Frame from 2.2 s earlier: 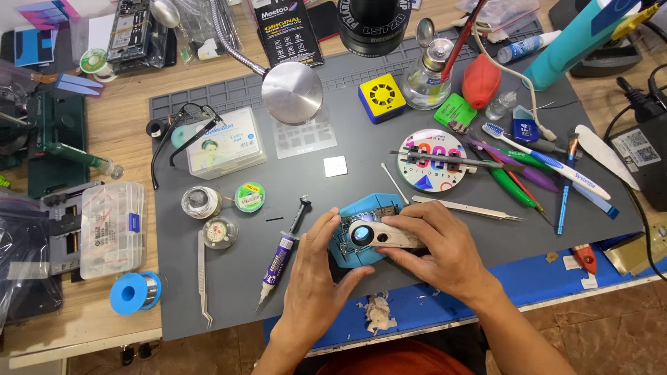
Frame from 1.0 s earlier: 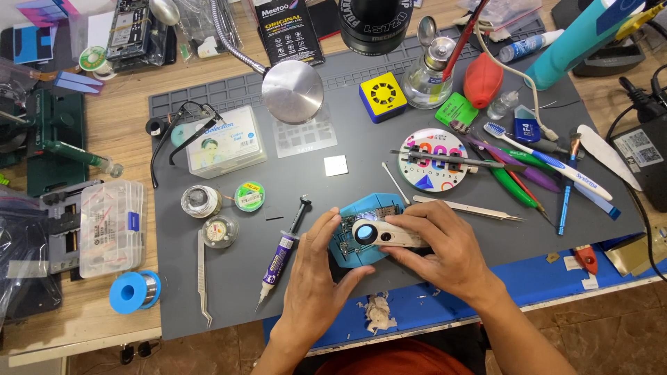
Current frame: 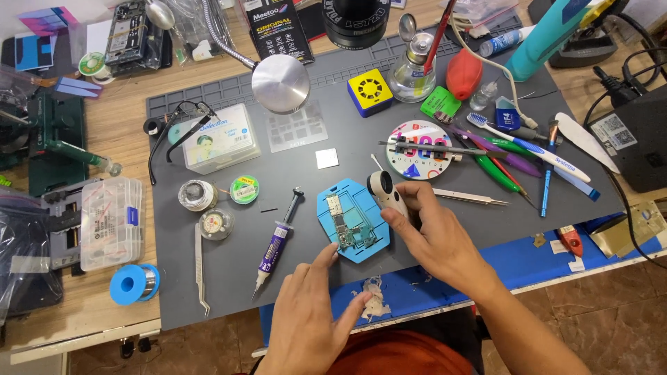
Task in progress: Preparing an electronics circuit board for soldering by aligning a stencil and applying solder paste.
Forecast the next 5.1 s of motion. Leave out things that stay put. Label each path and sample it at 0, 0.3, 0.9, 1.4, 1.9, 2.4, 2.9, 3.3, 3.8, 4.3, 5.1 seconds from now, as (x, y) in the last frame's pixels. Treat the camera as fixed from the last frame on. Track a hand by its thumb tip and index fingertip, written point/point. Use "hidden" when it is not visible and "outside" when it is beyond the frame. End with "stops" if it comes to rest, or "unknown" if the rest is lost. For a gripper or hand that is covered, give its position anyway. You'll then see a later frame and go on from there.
white handheld magnifier: (391, 198) (395, 209) (394, 205) (374, 237) (370, 238) (368, 234) (367, 231) (366, 230) (393, 214) (414, 205) (413, 201)
blue octagonal board holder: (352, 220) (350, 220) (352, 217) (351, 210) (351, 208) (352, 208) (351, 207) (350, 207) (353, 217) (354, 209) (351, 202)
phone circuit board: (345, 226) (345, 226) (347, 223) (341, 220) (340, 217) (340, 217) (340, 217) (340, 217) (347, 228) (352, 217) (352, 212)
left hand: (367, 294)/(335, 247) (350, 263)/(316, 204) (370, 257)/(318, 198) (359, 255)/(319, 196) (359, 254)/(320, 197) (360, 253)/(320, 197) (361, 254)/(319, 197) (360, 254)/(320, 196) (373, 259)/(319, 200) (363, 238)/(328, 177) (359, 238)/(328, 188)
right hand: (387, 213)/(396, 194) (393, 224)/(401, 207) (392, 221)/(400, 196) (376, 251)/(371, 220) (373, 251)/(370, 221) (371, 248)/(369, 218) (370, 245)/(368, 214) (370, 245)/(367, 213) (391, 231)/(398, 199) (414, 220)/(416, 191) (415, 218)/(416, 190)

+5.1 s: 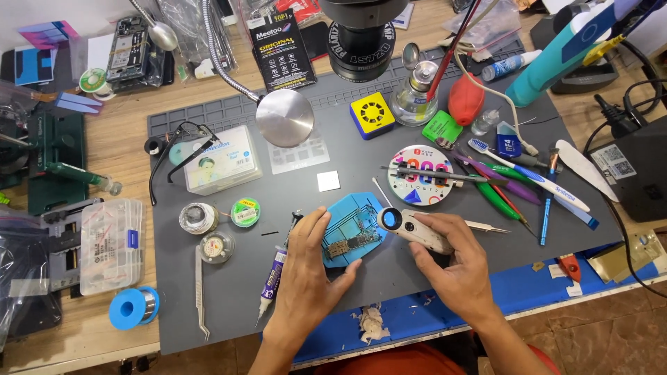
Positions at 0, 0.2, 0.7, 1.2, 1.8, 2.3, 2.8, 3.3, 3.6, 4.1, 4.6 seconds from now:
white handheld magnifier: (413, 229) (395, 244) (383, 249) (383, 248) (384, 247) (387, 248) (384, 247) (390, 243) (393, 239) (395, 233) (398, 236)
left hand: (358, 263)/(329, 216) (357, 262)/(329, 216) (356, 262)/(328, 216) (357, 262)/(329, 216) (357, 262)/(329, 217) (357, 263)/(329, 217) (357, 263)/(329, 217) (356, 260)/(331, 217) (360, 261)/(334, 217) (348, 264)/(336, 235) (334, 263)/(328, 235)
right hand: (415, 246)/(416, 218) (401, 258)/(401, 229) (390, 263)/(388, 233) (390, 263)/(389, 233) (391, 262)/(390, 232) (393, 262)/(393, 232) (389, 261)/(390, 232) (393, 259)/(394, 229) (397, 256)/(397, 228) (400, 249)/(395, 221) (403, 251)/(397, 225)

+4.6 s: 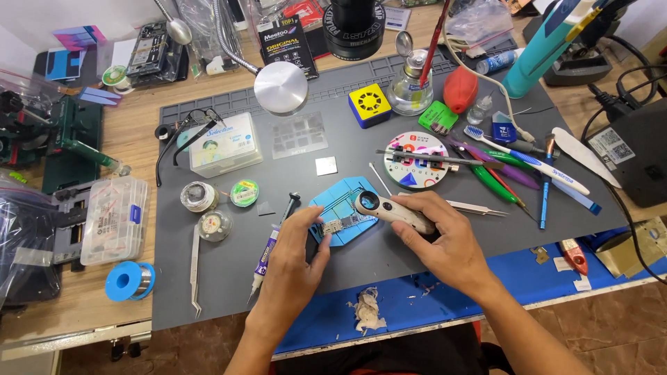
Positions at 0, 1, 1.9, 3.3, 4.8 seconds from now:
white handheld magnifier: (392, 210) (384, 211) (382, 210) (388, 215) (401, 197)
left hand: (328, 240)/(322, 209) (304, 242)/(249, 199) (358, 250)/(323, 193) (350, 255)/(330, 199) (355, 249)/(329, 198)
right hand: (396, 225)/(392, 200) (390, 227)/(387, 196) (391, 224)/(388, 197) (396, 227)/(391, 201) (422, 210)/(408, 185)

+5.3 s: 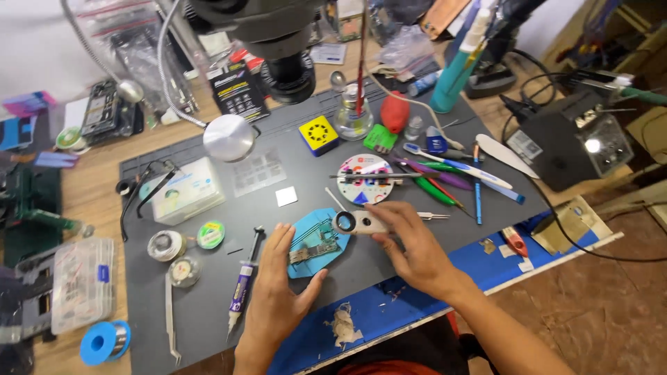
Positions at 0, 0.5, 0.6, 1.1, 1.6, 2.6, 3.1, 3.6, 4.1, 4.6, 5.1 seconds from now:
white handheld magnifier: (362, 222) (453, 121) (447, 117) (451, 124) stops
blue octagonal board holder: (316, 243) (317, 242) (316, 243) (316, 229) (315, 231) stops
phone circuit board: (316, 248) (316, 248) (316, 248) (316, 248) (317, 237) (275, 146) (274, 123) stops
purple flux syringe: (242, 288) (242, 288) (242, 288) (242, 288) (242, 288) (242, 288) (242, 288) (242, 288) (245, 270) (232, 270) (201, 269)
small round clear jar: (183, 272) (183, 272) (183, 272) (183, 272) (183, 272) (183, 272) (183, 272) (183, 272) (183, 272) (183, 272) (165, 266)
left hand: (321, 274)/(292, 228) (325, 273)/(294, 224) (326, 273)/(294, 224) (321, 260)/(294, 210) (294, 248)/(290, 235) (265, 163)/(254, 164) (246, 160)/(239, 140) (101, 195)/(106, 187) (238, 273)/(223, 271) (231, 277)/(219, 267) (201, 273)/(190, 266)
right hand: (380, 236)/(367, 208) (462, 130)/(467, 114) (457, 126)/(460, 111) (350, 250)/(332, 203) (336, 243)/(328, 203) (331, 267)/(321, 223) (339, 263)/(327, 228) (318, 253)/(309, 226) (331, 250)/(327, 216) stops

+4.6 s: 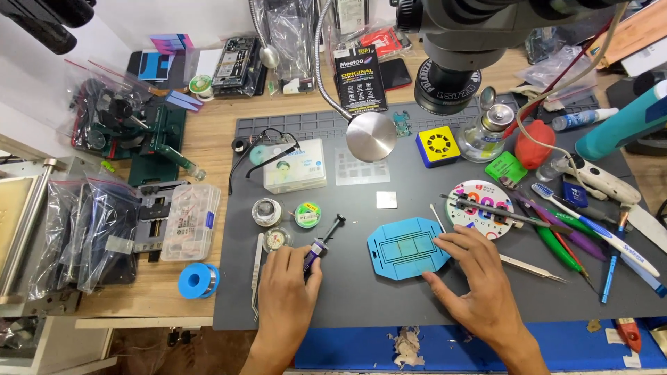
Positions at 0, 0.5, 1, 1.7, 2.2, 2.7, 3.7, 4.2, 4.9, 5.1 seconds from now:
blue octagonal board holder: (409, 248) (408, 247) (409, 247) (373, 252) (373, 249) (378, 246) (388, 240) stops
purple flux syringe: (315, 253) (287, 243) (285, 246) (280, 249) stops
small round clear jar: (276, 241) (262, 232) stops
thin dark grey metal tools: (495, 210) (495, 210) (495, 210) (495, 210) (495, 210) (495, 210) (495, 210) (491, 207) (597, 208) (611, 198)
left hand: (316, 262)/(309, 250) (291, 249)/(283, 239) (298, 251)/(286, 235) (236, 150)/(239, 137) (355, 254)/(342, 220) (375, 278)/(358, 224) (344, 236)/(346, 222) stops
right hand: (427, 275)/(437, 241) (425, 275)/(436, 238) (415, 278)/(420, 219) (395, 273)/(401, 235) (398, 264)/(410, 225) (387, 275)/(404, 221) (556, 213)/(561, 197) (530, 223)/(530, 213) (638, 240)/(645, 233) (637, 222)/(648, 212)

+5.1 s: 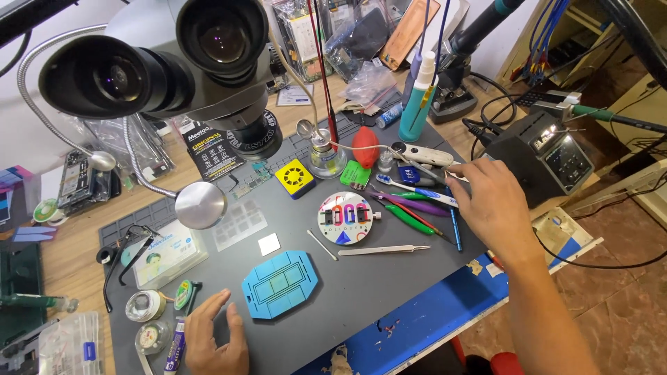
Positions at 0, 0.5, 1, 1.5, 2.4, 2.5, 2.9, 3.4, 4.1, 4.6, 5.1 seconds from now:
thin dark grey metal tools: (436, 168) (420, 175) (428, 177) (428, 177) hidden hidden hidden hidden hidden hidden hidden
right hand: (448, 182)/(453, 171) (396, 170)/(392, 162) (310, 288)/(304, 276) (315, 291)/(310, 279) (368, 105)/(369, 107) (368, 103)/(367, 105) (373, 107)/(362, 108) (367, 168)/(358, 155) (375, 87)/(383, 75) (374, 84)/(379, 79) (349, 17)/(359, 15)

